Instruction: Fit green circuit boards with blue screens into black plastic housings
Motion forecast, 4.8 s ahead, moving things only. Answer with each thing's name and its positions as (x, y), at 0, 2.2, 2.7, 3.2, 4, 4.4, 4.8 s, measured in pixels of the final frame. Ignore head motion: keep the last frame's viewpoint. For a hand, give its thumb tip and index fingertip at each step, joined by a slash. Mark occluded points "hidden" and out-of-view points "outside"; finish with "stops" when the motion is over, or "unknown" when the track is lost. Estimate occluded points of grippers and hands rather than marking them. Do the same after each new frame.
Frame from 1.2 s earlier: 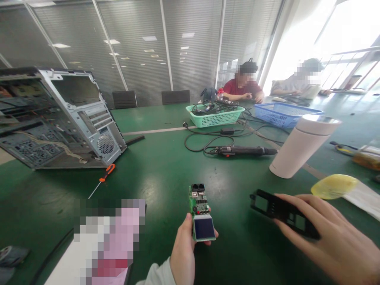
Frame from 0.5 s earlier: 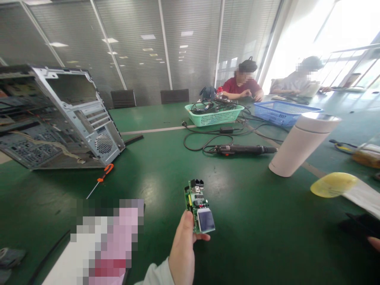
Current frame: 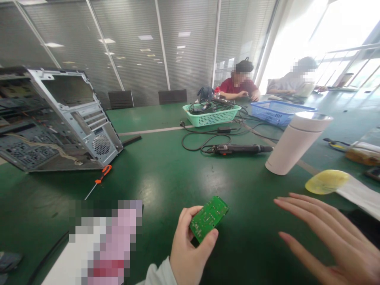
green circuit board with blue screen: (209, 219) hidden (374, 225) (309, 226) (238, 227) (223, 225) (223, 216)
black plastic housing: (362, 221) (362, 221) (362, 221) (298, 228) (239, 234) (231, 231) (228, 220)
left hand: (214, 226)/(206, 212) (203, 231)/(211, 219) (204, 231)/(212, 218) (217, 233)/(208, 203) (234, 243)/(231, 211) (209, 206)/(206, 197) unknown

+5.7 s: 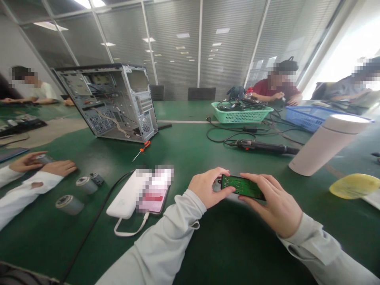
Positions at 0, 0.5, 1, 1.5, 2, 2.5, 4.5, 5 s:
black plastic housing: (241, 189) (238, 192) (240, 189) (241, 188) (245, 189) (244, 193) hidden (371, 211)
left hand: (234, 187)/(231, 176) (235, 187)/(230, 178) (221, 169)/(219, 164) (228, 174)/(226, 168) (233, 185)/(232, 177) (236, 190)/(236, 177) unknown
right hand: (243, 194)/(241, 176) (238, 197)/(234, 179) (242, 180)/(234, 189) (240, 188)/(237, 179) (244, 194)/(243, 181) (244, 195)/(240, 180) unknown

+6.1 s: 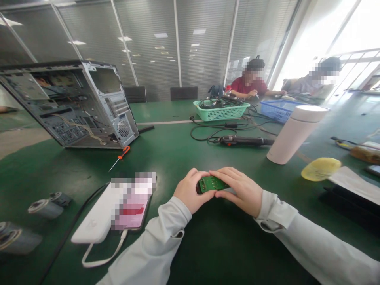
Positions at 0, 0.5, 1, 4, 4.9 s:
green circuit board with blue screen: (213, 184) (225, 187) (219, 182) (289, 167) (221, 179)
black plastic housing: (353, 206) (353, 206) (353, 206) (283, 160) (230, 176)
left hand: (217, 192)/(213, 177) (203, 170)/(203, 169) (202, 171)/(202, 169) (199, 174)/(200, 175) (196, 173)/(199, 175)
right hand: (214, 190)/(208, 174) (214, 179)/(211, 195) (220, 177)/(215, 181) (271, 177)/(272, 159) (225, 179)/(217, 192)

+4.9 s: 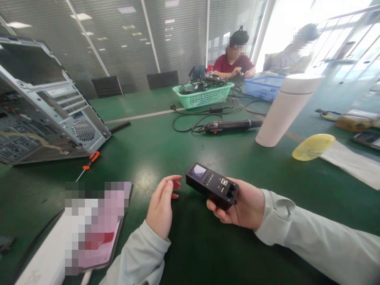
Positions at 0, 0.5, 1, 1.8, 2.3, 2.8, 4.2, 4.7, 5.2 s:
green circuit board with blue screen: (207, 180) (208, 188) (209, 191) (201, 193) (185, 183) (180, 183) (183, 180) stops
black plastic housing: (212, 185) (210, 191) (212, 192) (223, 183) (220, 179) (223, 177) hidden (329, 185) (329, 185)
left hand: (174, 179)/(180, 179) (192, 194)/(192, 182) (190, 195)/(191, 187) (194, 201)/(192, 184) (184, 185)/(200, 183) (178, 188)/(193, 180) (178, 185)/(193, 181) (178, 187)/(193, 181) (183, 182)/(185, 181)
right hand: (211, 179)/(203, 197) (209, 201)/(203, 171) (209, 204)/(209, 181) (220, 186)/(212, 159) (218, 182)/(215, 168) (224, 165)/(213, 188) unknown

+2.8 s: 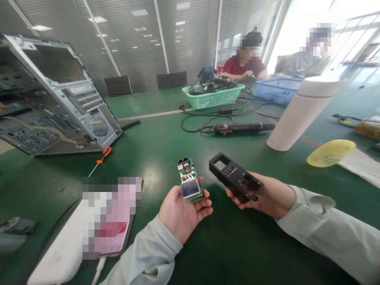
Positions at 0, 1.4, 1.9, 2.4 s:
black plastic housing: (235, 177) hidden (355, 190) (355, 190)
left hand: (188, 186)/(203, 179) (188, 183)/(204, 180) (187, 184)/(204, 180) (193, 180)/(196, 179)

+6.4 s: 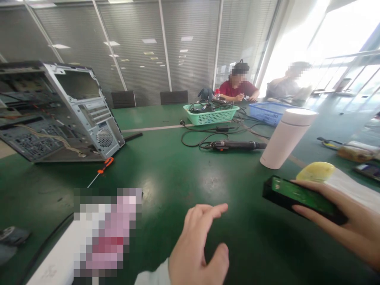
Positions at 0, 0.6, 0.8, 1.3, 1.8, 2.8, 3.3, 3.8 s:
green circuit board with blue screen: (300, 194) (239, 209) (220, 214) (223, 211) (227, 208) (225, 214) (206, 201) (198, 201)
black plastic housing: (302, 203) (217, 225) (228, 222) (227, 203) (228, 208) (234, 210) (235, 204) (237, 194)
left hand: (215, 252)/(230, 212) (201, 202)/(200, 195) (186, 194)/(203, 198) (196, 200)/(197, 188) (207, 215)/(209, 204) (217, 223)/(215, 204) (203, 201)/(221, 206) (195, 205)/(213, 200)
right hand: (297, 205)/(292, 184) (214, 223)/(220, 216) (221, 200)/(220, 229) (227, 205)/(227, 201) (227, 224)/(225, 195) (227, 219)/(223, 189) (229, 214)/(224, 192) (241, 182)/(233, 189)

